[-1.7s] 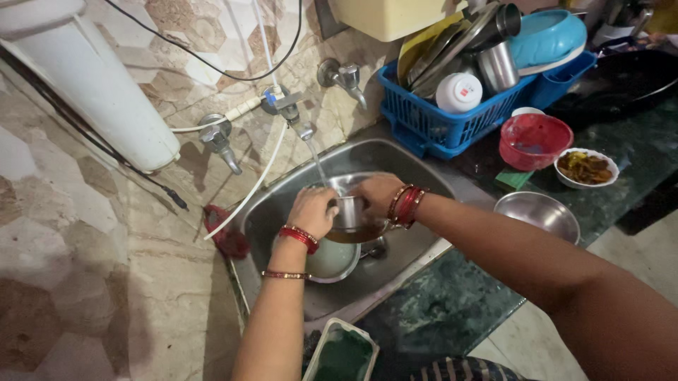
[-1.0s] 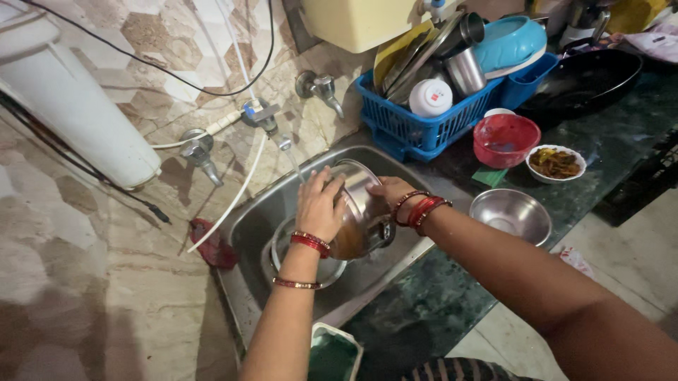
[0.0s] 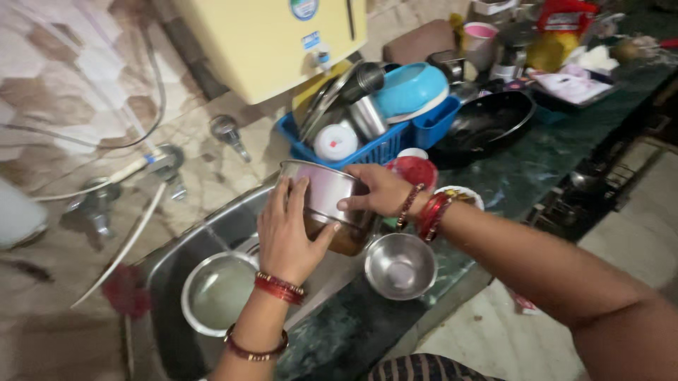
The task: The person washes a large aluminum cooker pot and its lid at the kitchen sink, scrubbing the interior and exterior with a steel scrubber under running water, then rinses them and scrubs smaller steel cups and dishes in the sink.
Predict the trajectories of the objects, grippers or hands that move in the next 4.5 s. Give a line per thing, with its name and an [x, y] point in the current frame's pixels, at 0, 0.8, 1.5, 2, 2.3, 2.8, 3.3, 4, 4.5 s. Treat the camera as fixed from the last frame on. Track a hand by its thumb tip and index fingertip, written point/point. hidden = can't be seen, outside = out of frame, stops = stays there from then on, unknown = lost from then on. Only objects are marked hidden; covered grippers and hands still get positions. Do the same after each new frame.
copper-bottomed steel pot: [328, 206] [470, 87] [480, 88] [467, 113] [459, 121] [470, 115] [466, 114] [466, 114] hidden
left hand: [336, 226]/[302, 176] [480, 168]/[456, 124] [485, 175]/[463, 138] [481, 176]/[460, 140] [475, 179]/[454, 144] [466, 182]/[445, 143] [406, 208]/[383, 165] [258, 371]/[240, 326] outside
right hand: [340, 207]/[337, 183] [493, 114]/[484, 93] [479, 105]/[478, 108] [465, 128]/[469, 130] [466, 136]/[468, 133] [461, 136]/[457, 133] [393, 179]/[387, 166] [273, 321]/[265, 309] outside/[218, 380]

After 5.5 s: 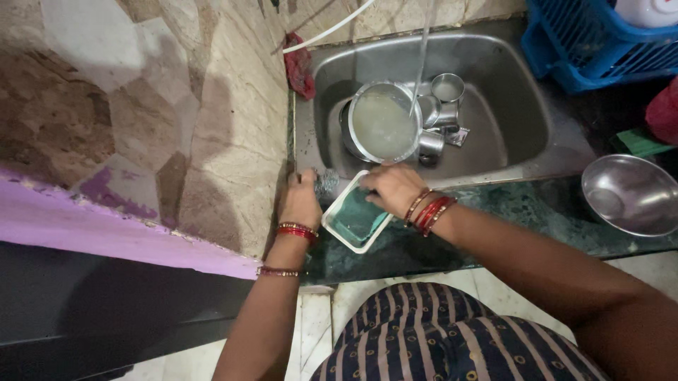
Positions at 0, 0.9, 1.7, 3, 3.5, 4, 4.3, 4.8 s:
steel wool scrubber: [325, 184] [300, 151] [357, 189] [351, 214] [370, 177] [419, 73] [447, 10] [460, 3]
left hand: [306, 193]/[313, 177] [311, 167]/[285, 150] [336, 204]/[335, 191] [335, 202]/[338, 195] [334, 169]/[339, 164] [385, 72]/[394, 59] outside outside
right hand: [371, 201]/[366, 188] [327, 176]/[322, 167] [362, 202]/[357, 175] [361, 208]/[349, 203] [371, 177]/[375, 177] [429, 53]/[405, 71] outside/[428, 10] outside/[443, 7]

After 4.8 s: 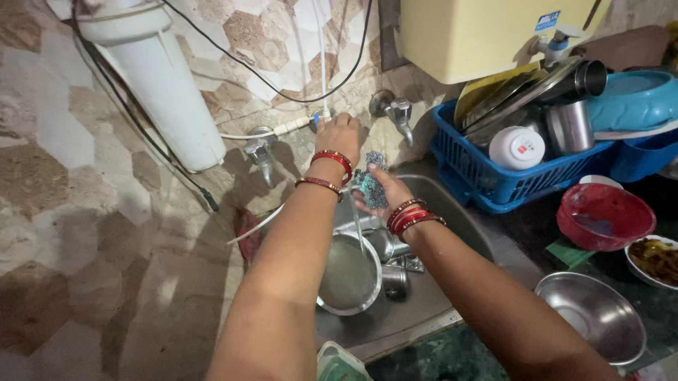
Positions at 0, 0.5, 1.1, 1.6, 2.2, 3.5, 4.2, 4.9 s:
large aluminum cooker pot: [344, 273] [344, 273] [344, 271] [351, 283] [370, 276] [460, 342] outside outside
steel wool scrubber: [372, 184] [378, 210] [375, 289] [385, 296] [414, 286] [503, 254] [441, 355] [465, 335]
left hand: [351, 137]/[354, 124] [342, 188]/[354, 169] [322, 295]/[321, 298] [348, 274]/[352, 274] [351, 243]/[347, 247] [471, 313]/[434, 284] outside/[515, 346] outside/[527, 351]
right hand: [372, 167]/[364, 175] [379, 194]/[373, 199] [368, 280]/[368, 283] [379, 291]/[383, 292] [416, 268]/[409, 276] [512, 242]/[501, 242] [431, 364]/[415, 341] [463, 361]/[454, 341]

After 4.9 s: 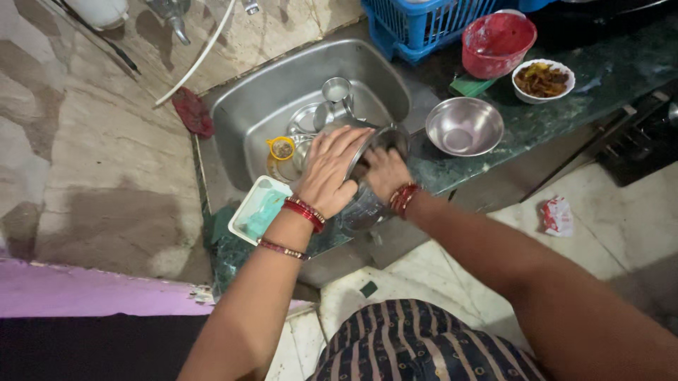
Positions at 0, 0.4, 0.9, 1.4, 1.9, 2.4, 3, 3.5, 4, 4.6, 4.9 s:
large aluminum cooker pot: [362, 177] [361, 178] [356, 178] [355, 178] [357, 179] [354, 172] [341, 171] [333, 184] [343, 180] [342, 185] [347, 186]
steel wool scrubber: [369, 164] [367, 168] [365, 174] [376, 169] [387, 164] [336, 210] [325, 202] [345, 202] [350, 188] [355, 172] [328, 205]
left hand: [350, 184]/[368, 132] [353, 181]/[363, 140] [339, 168]/[352, 130] [338, 170]/[351, 129] [347, 166]/[356, 130] [337, 158]/[346, 124] [311, 167]/[309, 118] [304, 176]/[319, 131] [318, 175]/[338, 130] [321, 177]/[345, 132] [324, 174]/[349, 129]
right hand: [366, 182]/[361, 170] [338, 202]/[330, 189] [364, 185]/[351, 181] [329, 181]/[319, 175] [398, 193]/[393, 184] [339, 235]/[332, 197] [309, 217]/[315, 200] [356, 220]/[339, 208] [327, 206]/[318, 196] [360, 189]/[350, 180] [323, 205]/[317, 190]

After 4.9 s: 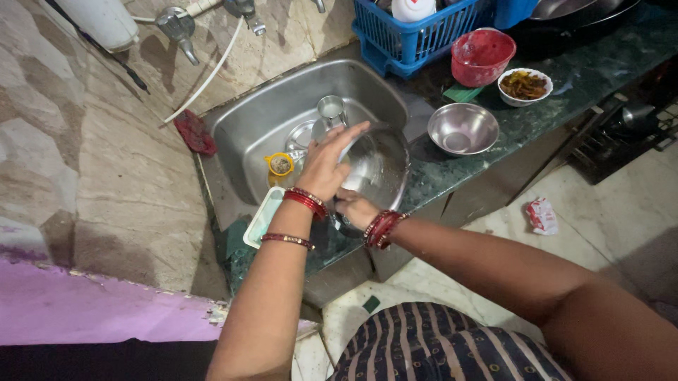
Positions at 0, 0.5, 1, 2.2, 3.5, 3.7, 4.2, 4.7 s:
large aluminum cooker pot: [368, 177] [363, 169] [359, 166] [351, 176] [352, 175] [352, 175] [348, 175] [349, 165]
steel wool scrubber: [339, 205] [373, 174] [351, 204] [333, 208] [336, 218] [377, 181] [349, 201] [330, 204]
left hand: [344, 168]/[366, 123] [339, 157]/[361, 112] [328, 154]/[340, 110] [320, 175]/[341, 128] [327, 166]/[349, 122] [327, 167]/[349, 124] [320, 160]/[340, 115] [321, 173]/[327, 130]
right hand: [335, 205]/[327, 193] [385, 204]/[366, 182] [362, 226]/[345, 203] [344, 217]/[330, 206] [346, 221]/[330, 208] [384, 196]/[362, 185] [360, 232]/[338, 205] [326, 219]/[323, 200]

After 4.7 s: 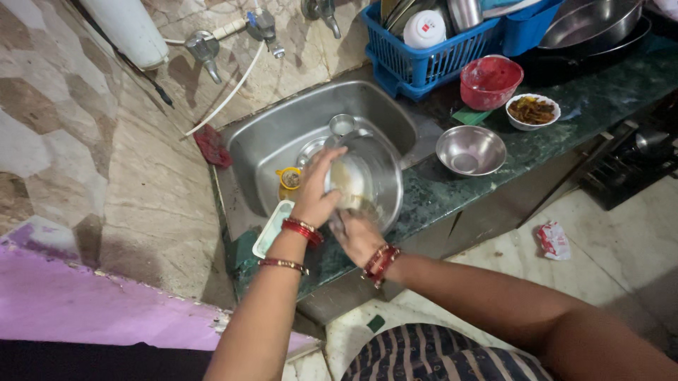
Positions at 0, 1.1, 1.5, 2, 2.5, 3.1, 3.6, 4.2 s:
large aluminum cooker pot: [361, 185] [374, 191] [370, 193] [376, 192] [373, 193] [377, 194] [377, 189] [379, 184]
steel wool scrubber: [341, 221] [351, 221] [381, 185] [354, 226] [395, 176] [358, 217] [364, 210] [397, 168]
left hand: [335, 192]/[342, 151] [342, 196]/[361, 155] [349, 194]/[368, 153] [347, 196]/[372, 155] [348, 193]/[373, 153] [346, 195]/[371, 150] [348, 185]/[375, 142] [352, 177]/[376, 134]
right hand: [337, 236]/[335, 217] [347, 224]/[334, 215] [384, 209]/[370, 199] [350, 225]/[340, 213] [406, 201]/[386, 190] [360, 219]/[347, 211] [370, 219]/[361, 210] [403, 186]/[391, 176]

